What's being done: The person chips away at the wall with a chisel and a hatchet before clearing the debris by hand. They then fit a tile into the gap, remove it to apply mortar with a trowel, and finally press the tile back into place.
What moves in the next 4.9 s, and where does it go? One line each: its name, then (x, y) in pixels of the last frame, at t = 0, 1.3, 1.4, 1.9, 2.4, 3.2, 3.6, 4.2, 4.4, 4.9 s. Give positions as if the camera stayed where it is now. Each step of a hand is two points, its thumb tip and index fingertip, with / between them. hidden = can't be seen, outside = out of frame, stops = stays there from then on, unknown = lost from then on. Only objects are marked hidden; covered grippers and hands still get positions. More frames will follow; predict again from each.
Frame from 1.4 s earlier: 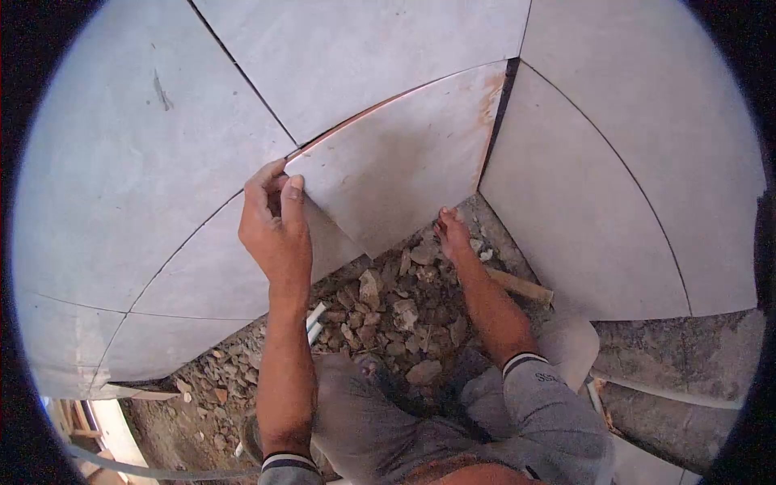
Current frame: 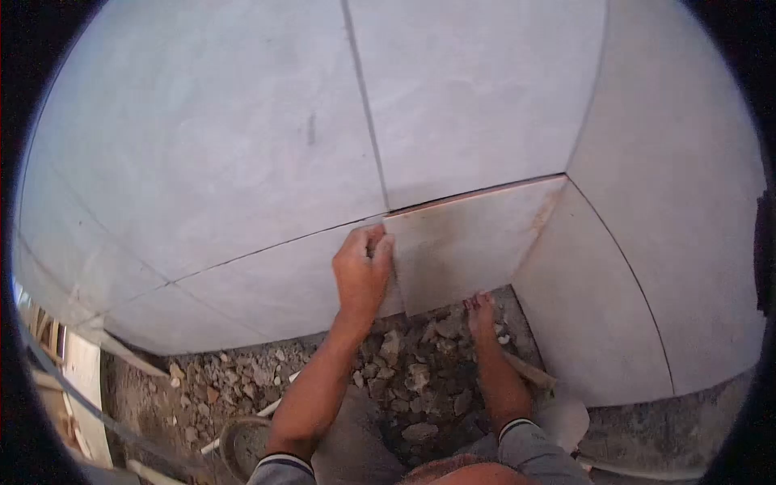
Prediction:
large light grey ceramic tile with terracotta back: (467, 245) (467, 249) (471, 248) (475, 245) (482, 234) (484, 242) (476, 243) (405, 264) (294, 296) hidden
left hand: (389, 240)/(379, 231) (389, 238)/(380, 233) (391, 237)/(383, 231) (386, 241)/(380, 234) (387, 245)/(384, 241) (397, 247)/(389, 237) (384, 258)/(371, 249) (233, 285)/(245, 285) (123, 332)/(148, 337) unknown
right hand: (481, 292)/(482, 296) (486, 288)/(484, 288) (486, 288)/(484, 286) (487, 287)/(485, 285) (487, 286)/(481, 285) (493, 280)/(485, 278) (490, 278)/(481, 271) (495, 285)/(471, 294) (527, 276)/(473, 307) unknown

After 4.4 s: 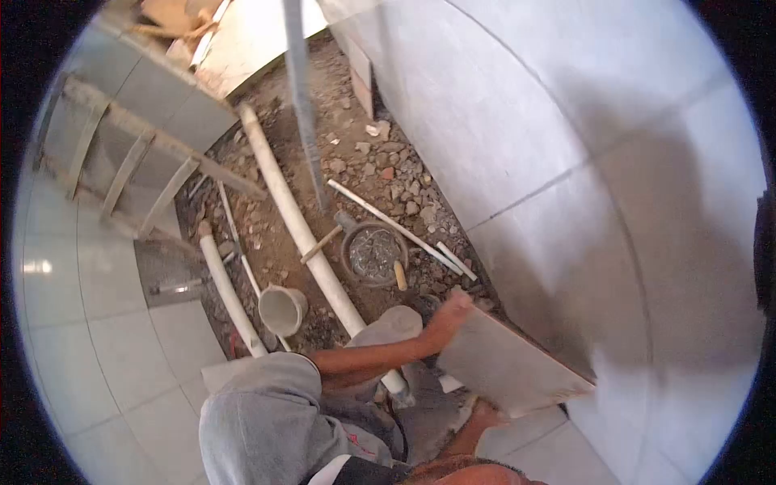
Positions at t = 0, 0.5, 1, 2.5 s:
large light grey ceramic tile with terracotta back: (509, 365) (412, 374) outside (136, 355)
left hand: (468, 306)/(469, 303) (287, 286)/(309, 294) (312, 373)/(316, 396) (165, 353)/(167, 357)
right hand: (518, 419)/(510, 394) (557, 462)/(550, 432) unknown

